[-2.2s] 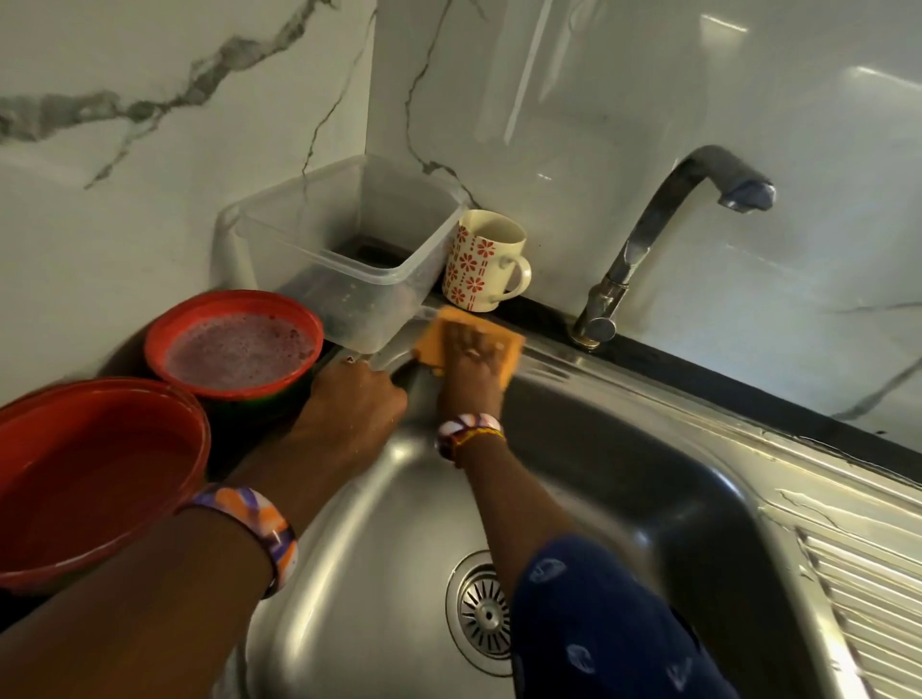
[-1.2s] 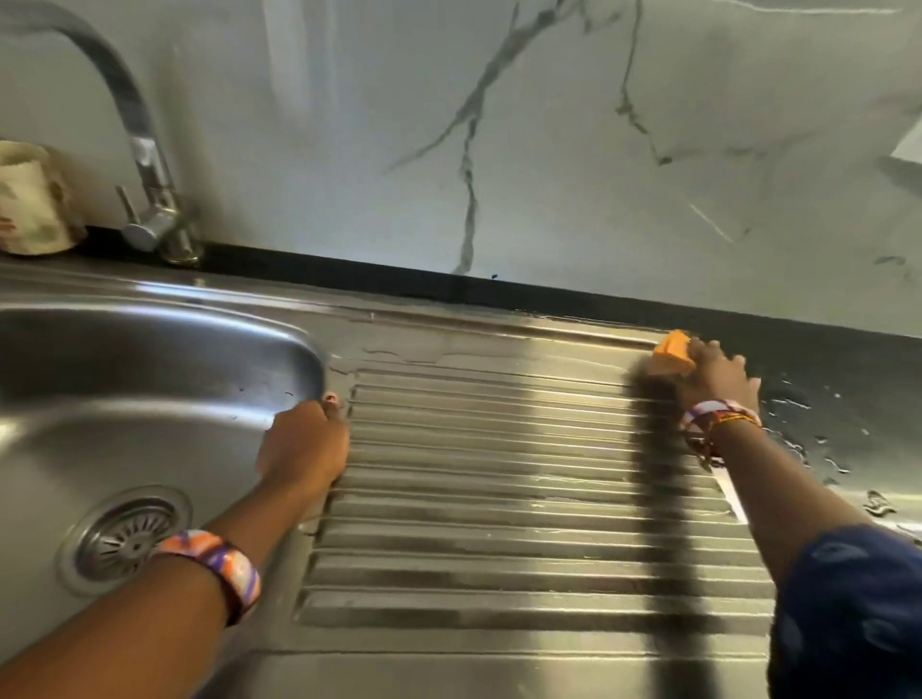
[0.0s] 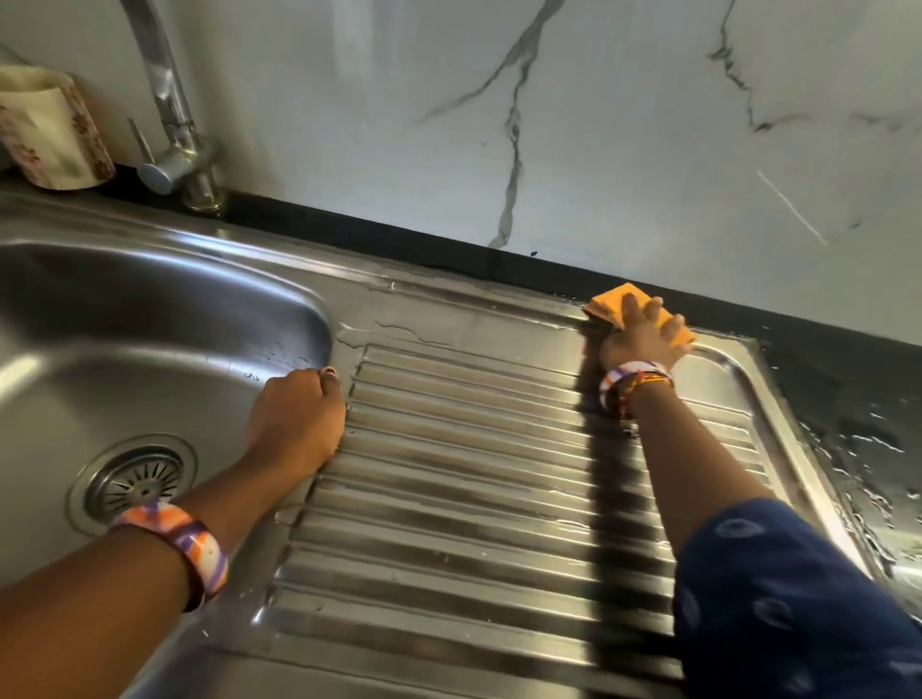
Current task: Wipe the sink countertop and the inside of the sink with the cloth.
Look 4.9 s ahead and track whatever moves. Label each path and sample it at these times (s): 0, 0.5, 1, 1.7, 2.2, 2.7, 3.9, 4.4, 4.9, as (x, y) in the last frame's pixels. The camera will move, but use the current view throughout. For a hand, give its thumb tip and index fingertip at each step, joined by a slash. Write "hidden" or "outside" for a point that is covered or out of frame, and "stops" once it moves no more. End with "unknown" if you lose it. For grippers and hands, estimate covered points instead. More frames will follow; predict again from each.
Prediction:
orange cleaning cloth: (637, 314) (371, 272) (696, 361) (394, 302) (627, 317) (654, 393) (704, 388) (704, 475) (362, 428)
left hand: (322, 357)/(325, 395) (320, 361)/(328, 387) (318, 358)/(324, 386) (329, 386)/(336, 411) (309, 482)/(291, 468) (315, 489)/(322, 430) (272, 522)/(260, 510) (274, 536)/(245, 543) (135, 683)/(187, 615)
right hand: (613, 335)/(622, 291) (353, 289)/(345, 252) (702, 367)/(706, 355) (363, 311)/(379, 284) (625, 300)/(607, 284) (624, 395)/(643, 371) (712, 404)/(692, 385) (684, 487)/(677, 440) (337, 429)/(348, 406)

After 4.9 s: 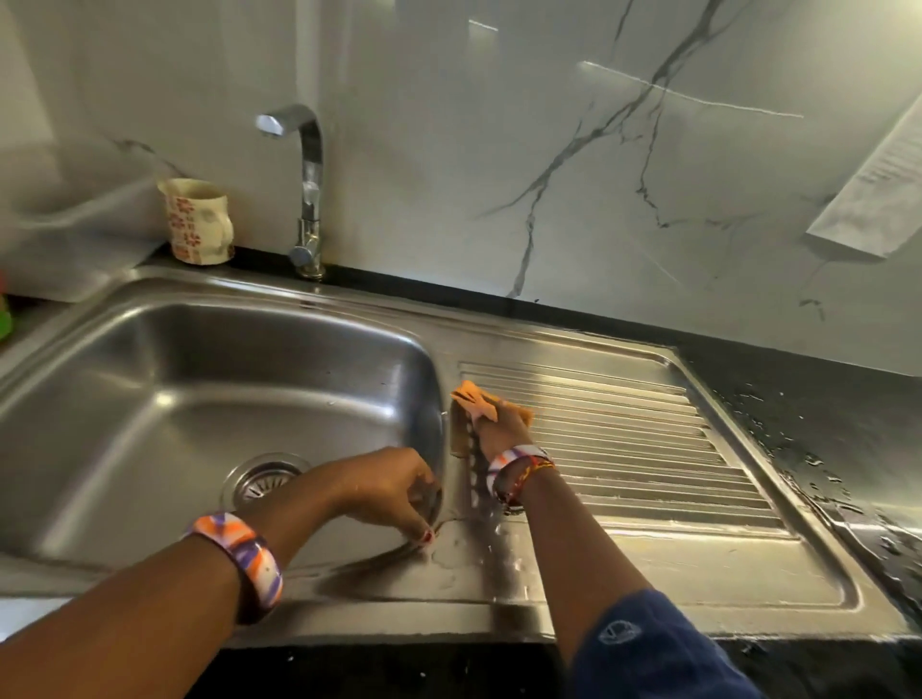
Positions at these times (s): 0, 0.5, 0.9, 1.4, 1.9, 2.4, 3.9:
orange cleaning cloth: (483, 406) (667, 389) (740, 482) (553, 472) (427, 439) (725, 449) (444, 380)
left hand: (427, 540)/(425, 515) (443, 533)/(422, 528) (441, 524)/(406, 521) (424, 543)/(404, 541) (340, 572)/(325, 556) (444, 506)/(420, 522) (435, 502)/(426, 504)
right hand: (471, 406)/(465, 396) (684, 381)/(669, 381) (737, 487)/(714, 475) (548, 465)/(537, 470) (439, 426)/(433, 424) (728, 471)/(725, 455) (431, 388)/(423, 359)

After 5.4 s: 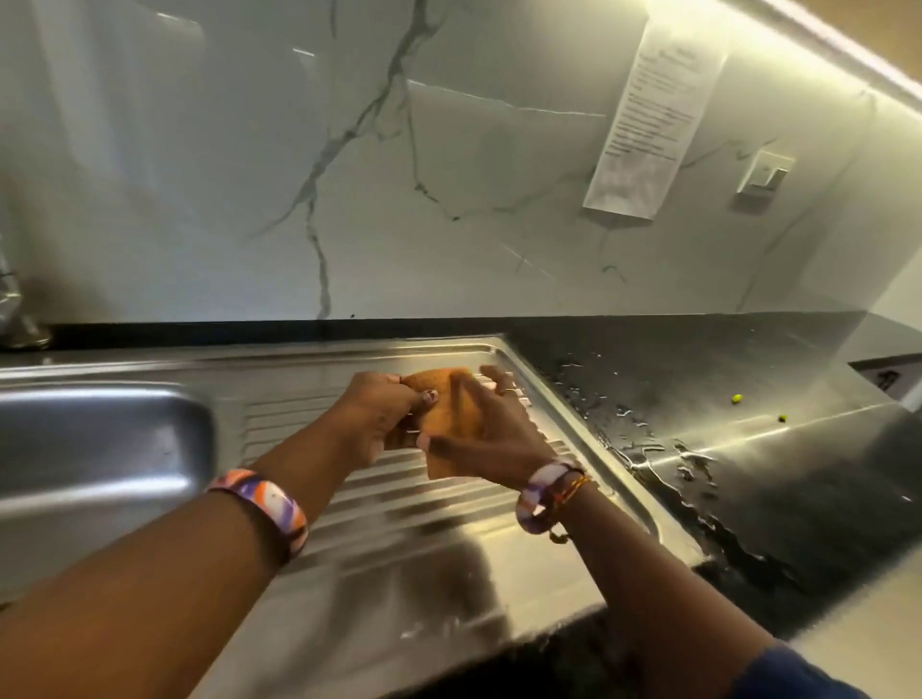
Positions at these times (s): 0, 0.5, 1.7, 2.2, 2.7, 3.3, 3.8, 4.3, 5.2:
orange cleaning cloth: (447, 412) (471, 338) (590, 553) outside (559, 508) (221, 620) (636, 553) (463, 649) (233, 629)
left hand: (435, 399)/(437, 397) (471, 422)/(449, 406) (161, 613)/(119, 606) (15, 692)/outside (32, 698)/outside outside/(13, 697) (32, 695)/outside (31, 692)/outside outside
right hand: (426, 437)/(453, 370) (469, 346)/(469, 331) (578, 559)/(569, 542) outside (532, 513)/(553, 497) (198, 673)/(207, 615) (626, 537)/(632, 512) (377, 658)/(393, 622) (187, 696)/(200, 644)

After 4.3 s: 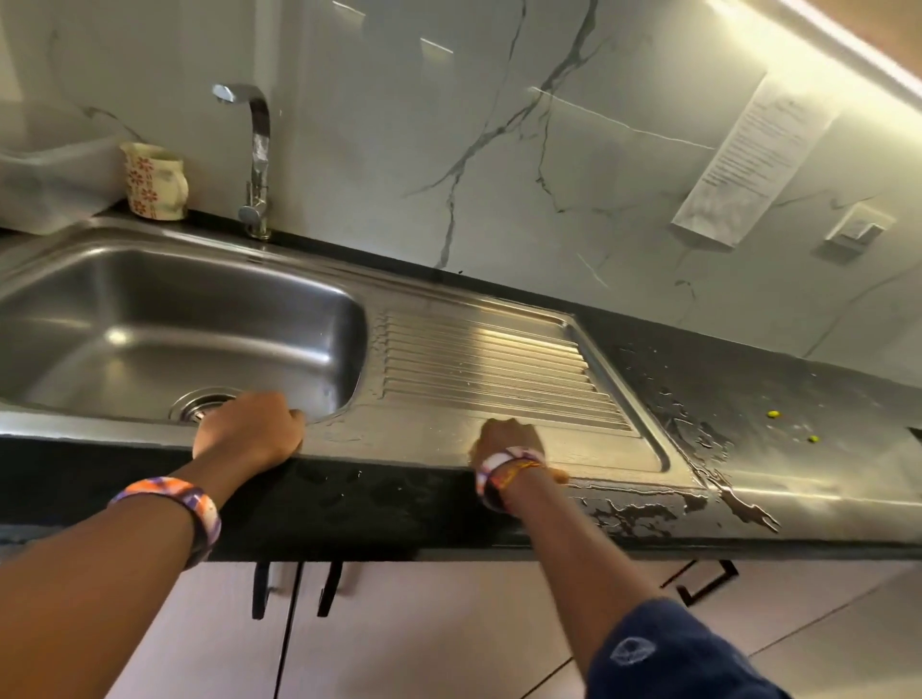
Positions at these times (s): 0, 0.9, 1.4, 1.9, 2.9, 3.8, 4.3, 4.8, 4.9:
orange cleaning cloth: (521, 461) (385, 415) (517, 379) (586, 360) (390, 356) (304, 441) (70, 417) (403, 342) (481, 348)
left hand: (291, 403)/(279, 426) (256, 402)/(264, 413) (430, 362)/(412, 334) (421, 320)/(398, 306) (279, 382)/(269, 390) outside outside (322, 377)/(317, 377) (359, 381)/(345, 385)
right hand: (472, 445)/(479, 440) (361, 436)/(363, 421) unknown

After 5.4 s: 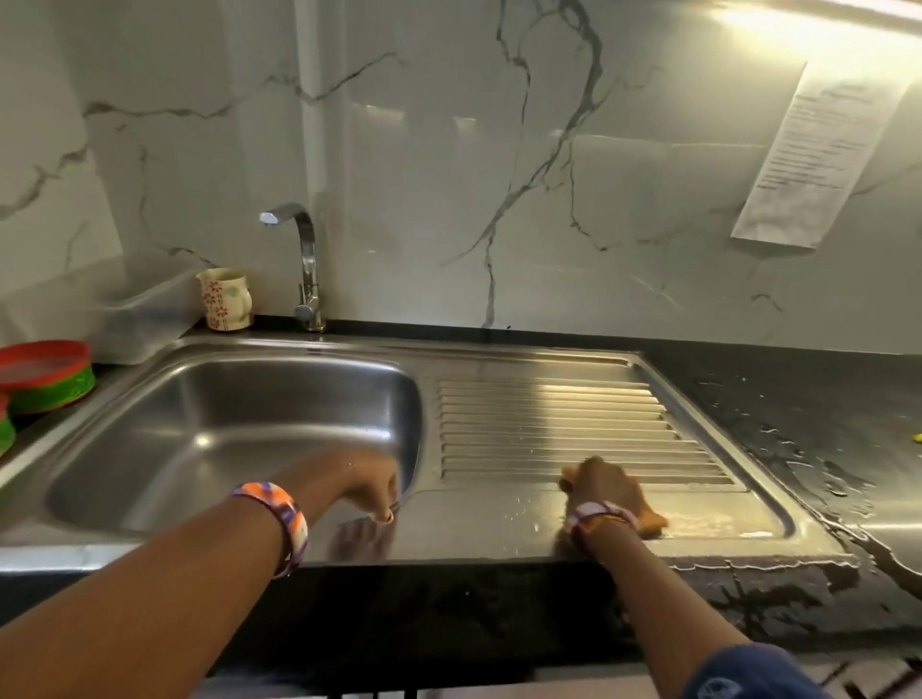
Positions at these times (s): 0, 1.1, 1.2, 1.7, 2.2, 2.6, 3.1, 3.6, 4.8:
orange cleaning cloth: (617, 503) (458, 454) (488, 436) (584, 451) (516, 378) (413, 444) (304, 547) (18, 541) (19, 509)
left hand: (385, 516)/(379, 505) (403, 505)/(396, 464) (416, 486)/(404, 445) (437, 482)/(420, 464) (330, 460)/(296, 423) (158, 531)/(102, 524) (20, 569)/outside outside outside
right hand: (558, 475)/(562, 480) (451, 449)/(450, 459) (501, 409)/(494, 427) (545, 425)/(543, 432) (510, 385)/(506, 377) (416, 446)/(394, 457) (325, 572)/(276, 561) (42, 546)/outside (23, 530)/outside

